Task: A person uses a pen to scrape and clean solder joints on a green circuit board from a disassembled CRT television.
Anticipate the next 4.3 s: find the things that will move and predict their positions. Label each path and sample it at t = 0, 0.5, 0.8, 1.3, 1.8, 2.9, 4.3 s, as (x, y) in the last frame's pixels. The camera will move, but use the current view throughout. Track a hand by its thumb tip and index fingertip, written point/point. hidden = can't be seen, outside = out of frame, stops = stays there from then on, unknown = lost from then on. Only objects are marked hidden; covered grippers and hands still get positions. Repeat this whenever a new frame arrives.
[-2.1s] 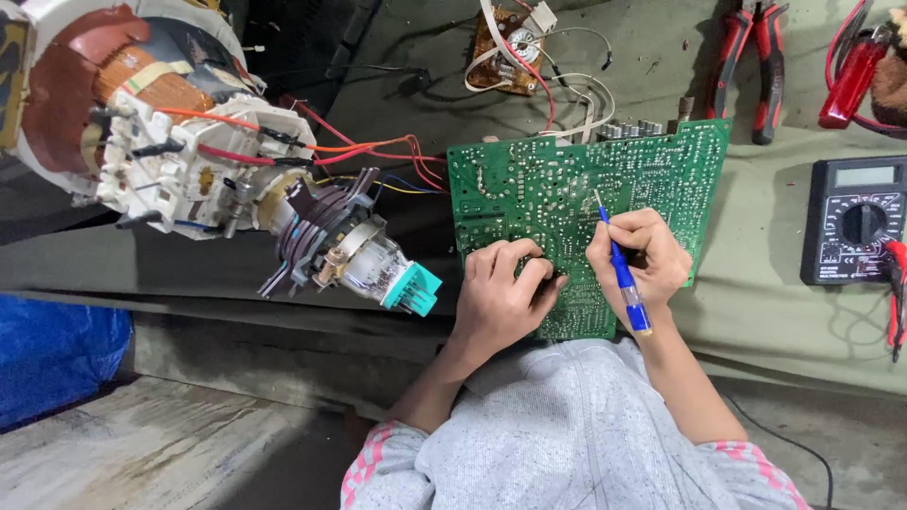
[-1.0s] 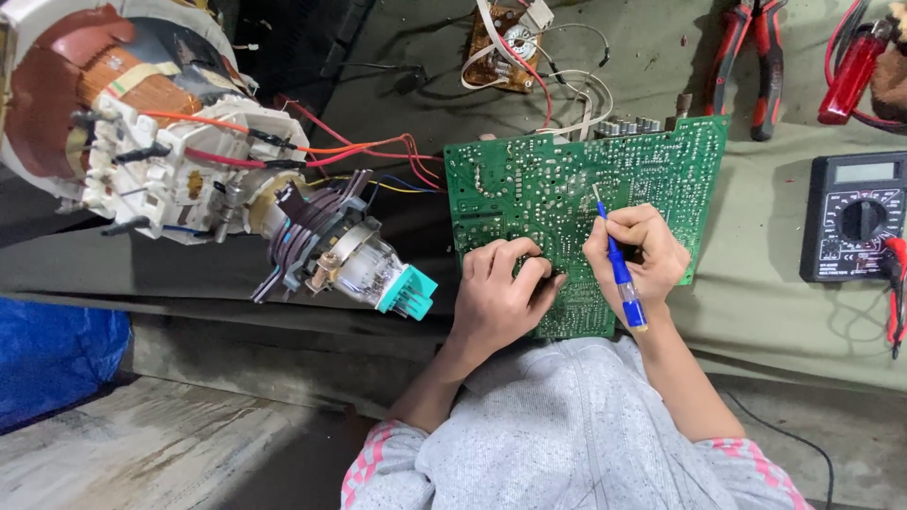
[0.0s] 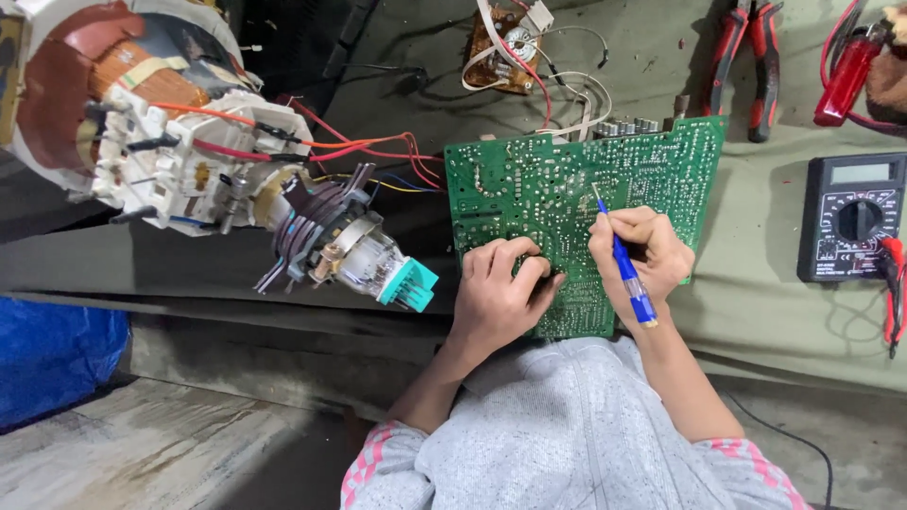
blue tester screwdriver pen: (625, 264) (622, 265) (616, 267) (606, 271) (606, 271) (600, 274) (642, 255)
right hand: (600, 212)/(613, 239) (601, 212)/(610, 238) (605, 213)/(611, 242) (593, 218)/(596, 241) (598, 216)/(601, 242) (594, 221)/(594, 244) (600, 219)/(620, 221)

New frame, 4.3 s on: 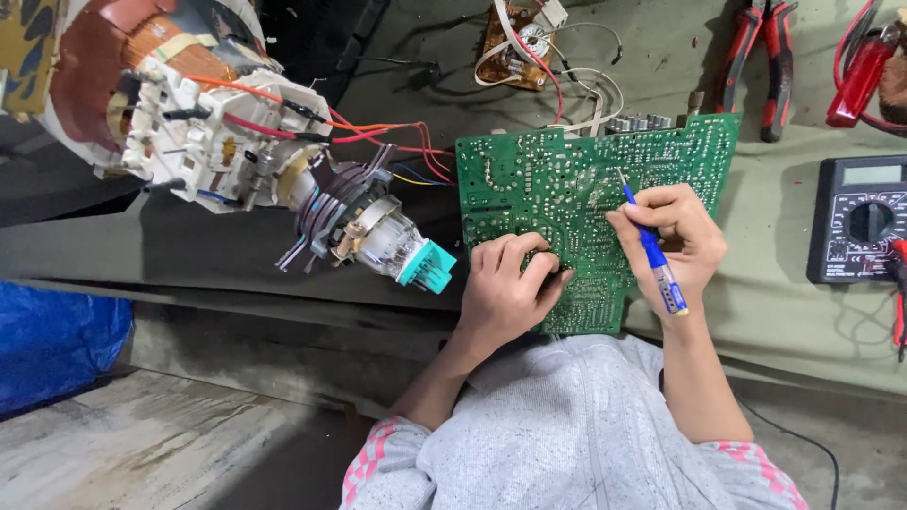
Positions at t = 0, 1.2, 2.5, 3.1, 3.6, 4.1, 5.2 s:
blue tester screwdriver pen: (653, 249) (633, 261) (617, 260) (613, 261) (599, 256) (604, 264) (616, 263)
right hand: (612, 212)/(632, 214) (595, 215)/(608, 224) (594, 210)/(603, 217) (603, 206)/(598, 221) (585, 208)/(591, 215) (585, 214)/(589, 218) (598, 211)/(603, 217)

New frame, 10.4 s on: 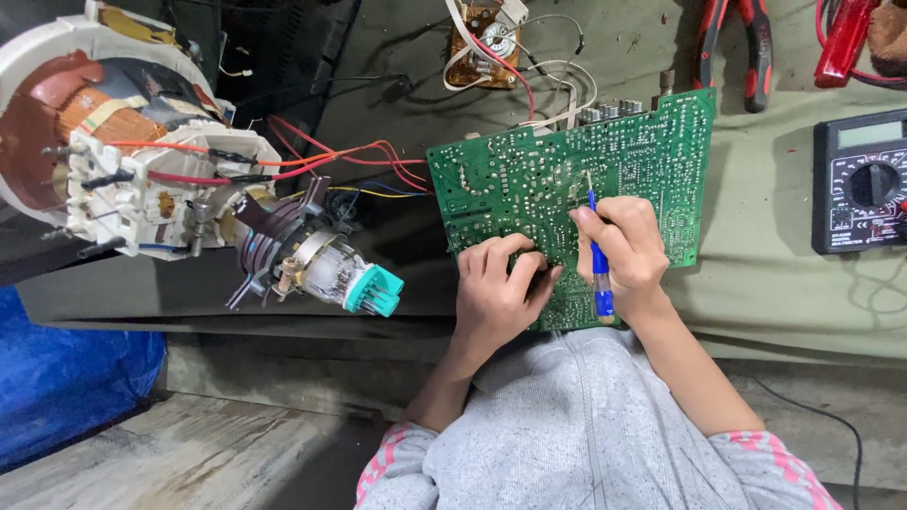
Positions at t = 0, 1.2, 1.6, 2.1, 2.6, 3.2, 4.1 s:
blue tester screwdriver pen: (598, 252) (626, 247) stops
right hand: (577, 207)/(577, 213) (593, 197)/(602, 212) (594, 195)/(603, 213) (594, 195)/(603, 210) (593, 194)/(602, 209) (595, 197)/(601, 212) (590, 199)/(595, 214)

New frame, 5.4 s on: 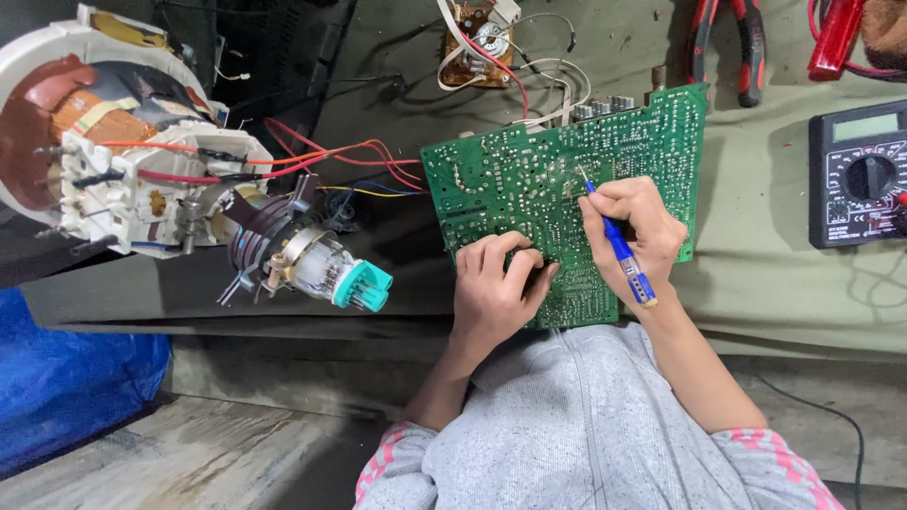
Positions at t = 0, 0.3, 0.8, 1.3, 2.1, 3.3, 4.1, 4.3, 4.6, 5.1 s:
blue tester screwdriver pen: (619, 244) (620, 244) (624, 246) (674, 192) (672, 199) (620, 254) (584, 253) stops
left hand: (549, 260)/(538, 265) (548, 262)/(536, 267) (546, 263)/(535, 267) (544, 264)/(532, 262) (541, 276)/(532, 277) (494, 293)/(439, 242) (487, 284)/(435, 237) (489, 284)/(439, 237) (490, 283)/(439, 237) (496, 277)/(437, 236)
right hand: (586, 192)/(596, 204) (587, 193)/(596, 211) (592, 190)/(606, 219) (639, 138)/(627, 181) (641, 146)/(628, 182) (593, 192)/(605, 221) (572, 194)/(577, 221) stops

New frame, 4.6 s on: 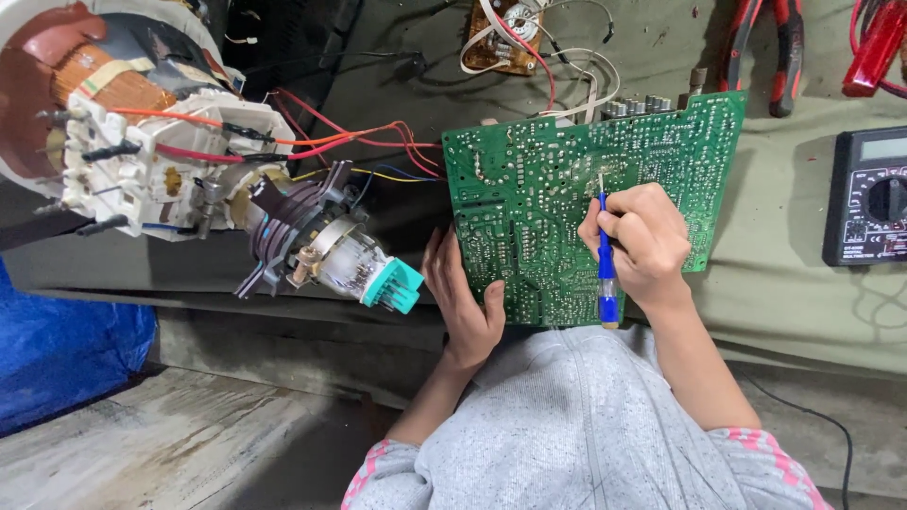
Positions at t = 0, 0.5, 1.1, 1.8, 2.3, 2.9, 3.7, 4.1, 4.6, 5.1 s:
blue tester screwdriver pen: (605, 256) (609, 256) (620, 254) (630, 251) (631, 249) (650, 253) (640, 241) (640, 237) stops
left hand: (503, 281)/(453, 230) (510, 276)/(451, 229) (507, 275)/(452, 229) (511, 276)/(454, 228) (511, 274)/(453, 228) (511, 276)/(454, 231) (517, 266)/(460, 218) stops
right hand: (602, 194)/(602, 226) (604, 192)/(603, 224) (605, 194)/(610, 214) (610, 188)/(617, 210) (609, 186)/(619, 208) (614, 190)/(628, 213) (631, 166)/(630, 199) (630, 164)/(629, 195) (621, 166)/(621, 193) (624, 166)/(624, 189)

